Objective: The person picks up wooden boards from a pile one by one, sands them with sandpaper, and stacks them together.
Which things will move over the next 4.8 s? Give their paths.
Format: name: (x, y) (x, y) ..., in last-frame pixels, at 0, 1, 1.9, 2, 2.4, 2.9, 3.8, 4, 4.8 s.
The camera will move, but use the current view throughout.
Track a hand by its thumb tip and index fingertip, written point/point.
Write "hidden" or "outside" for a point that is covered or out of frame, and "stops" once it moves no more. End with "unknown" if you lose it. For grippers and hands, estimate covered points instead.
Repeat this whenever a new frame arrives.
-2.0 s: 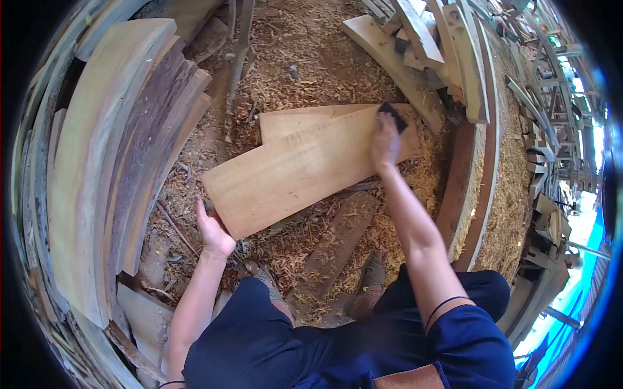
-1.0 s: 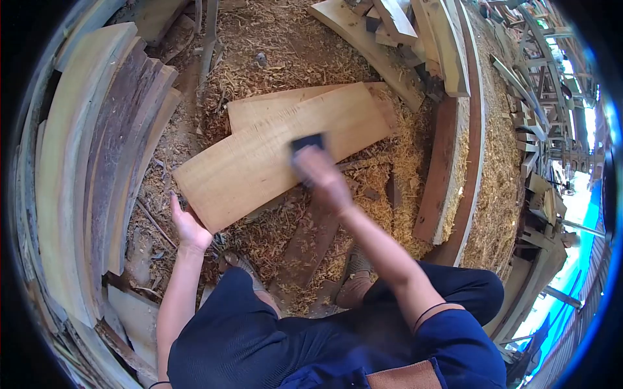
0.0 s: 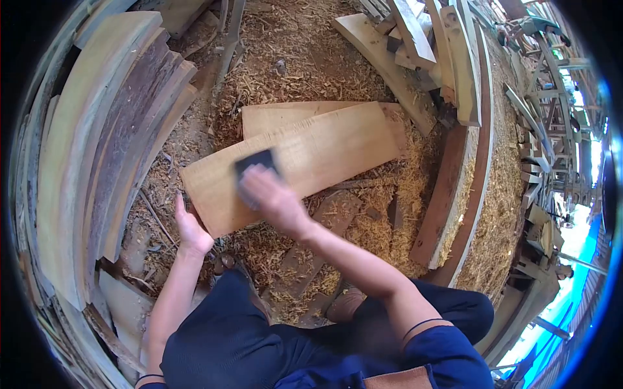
dark sandpaper sheet: (256, 171) (320, 145) (346, 139) (377, 138) (373, 170) (311, 165) (383, 134) (377, 154) (417, 160)
long light wooden board: (297, 162) (292, 169) (292, 168) (293, 168) (341, 141) (218, 119) (54, 152) stops
wide pale wooden board: (292, 114) (292, 114) (292, 114) (292, 114) (292, 114) (292, 114) (292, 114) (292, 114) (341, 127)
left hand: (176, 192)/(206, 185) (182, 196)/(213, 187) (176, 203)/(211, 188) (214, 204)/(229, 198) (177, 289)/(125, 166) (82, 250)/(68, 191) unknown
right hand: (273, 187)/(260, 170) (313, 158)/(307, 146) (338, 155)/(341, 139) (373, 146)/(375, 137) (389, 159)/(377, 154) (322, 147)/(309, 136) (399, 126)/(388, 127) (389, 143)/(383, 147) (433, 160)/(419, 157)

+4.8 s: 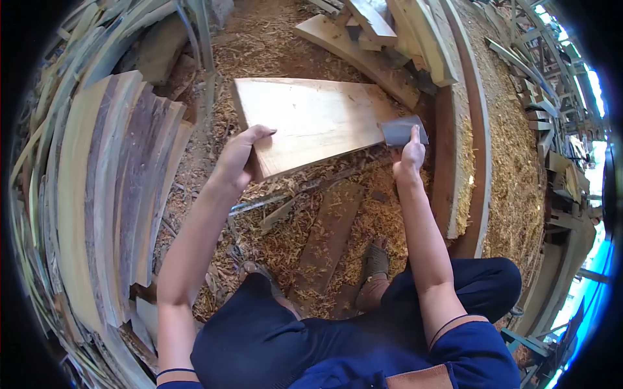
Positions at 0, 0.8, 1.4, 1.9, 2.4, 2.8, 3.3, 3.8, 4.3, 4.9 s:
dark sandpaper sheet: (403, 132) (302, 115) (289, 107) (234, 91) (205, 118) (350, 95) (329, 66) (336, 138) (365, 96) (364, 84)
wide pale wooden board: (316, 122) (232, 164) (229, 157) (237, 155) (241, 137) (233, 108) (69, 147) (69, 195) stops
left hand: (266, 127)/(268, 131) (165, 184)/(177, 179) (146, 162)/(174, 153) (128, 164)/(160, 153) (131, 144)/(162, 133) (183, 119)/(191, 114) unknown
right hand: (417, 128)/(405, 129) (295, 130)/(289, 125) (293, 117)/(287, 107) (228, 99)/(217, 96) (219, 139)/(209, 122) (342, 114)/(336, 127) (316, 57)/(311, 68) (337, 118)/(335, 122) (378, 91)/(374, 88) (384, 79)/(375, 83)

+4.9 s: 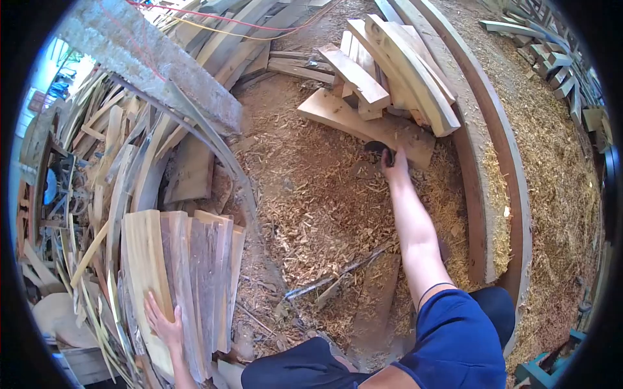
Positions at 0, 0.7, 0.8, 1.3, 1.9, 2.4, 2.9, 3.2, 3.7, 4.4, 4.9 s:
dark sandpaper sheet: (380, 151) (363, 230) (355, 243) (299, 274) (235, 303) (266, 241) (328, 191) (340, 206) (323, 223) (325, 164) (296, 224)
rough-edged wooden board: (366, 126) (368, 181) (349, 176) (271, 261) (283, 263) (278, 261) (272, 257) (272, 256) (275, 253) (177, 304) (146, 299)
left hand: (177, 310)/(148, 294) (170, 320)/(142, 311) (183, 325)/(146, 306) (231, 285)/(238, 270) (204, 288)/(231, 274) (224, 282)/(240, 273) (225, 279)/(234, 267) (221, 276)/(232, 264) (230, 274)/(235, 261) (146, 354)/(146, 330) (142, 369)/(143, 361)
right hand: (396, 139)/(390, 145) (383, 198)/(389, 195) (358, 204)/(379, 198) (293, 275)/(285, 250) (240, 323)/(230, 303) (275, 254)/(264, 243) (329, 198)/(327, 194) (341, 206)/(336, 198) (327, 229)/(329, 217) (323, 161)/(322, 159) (289, 217)/(293, 217)

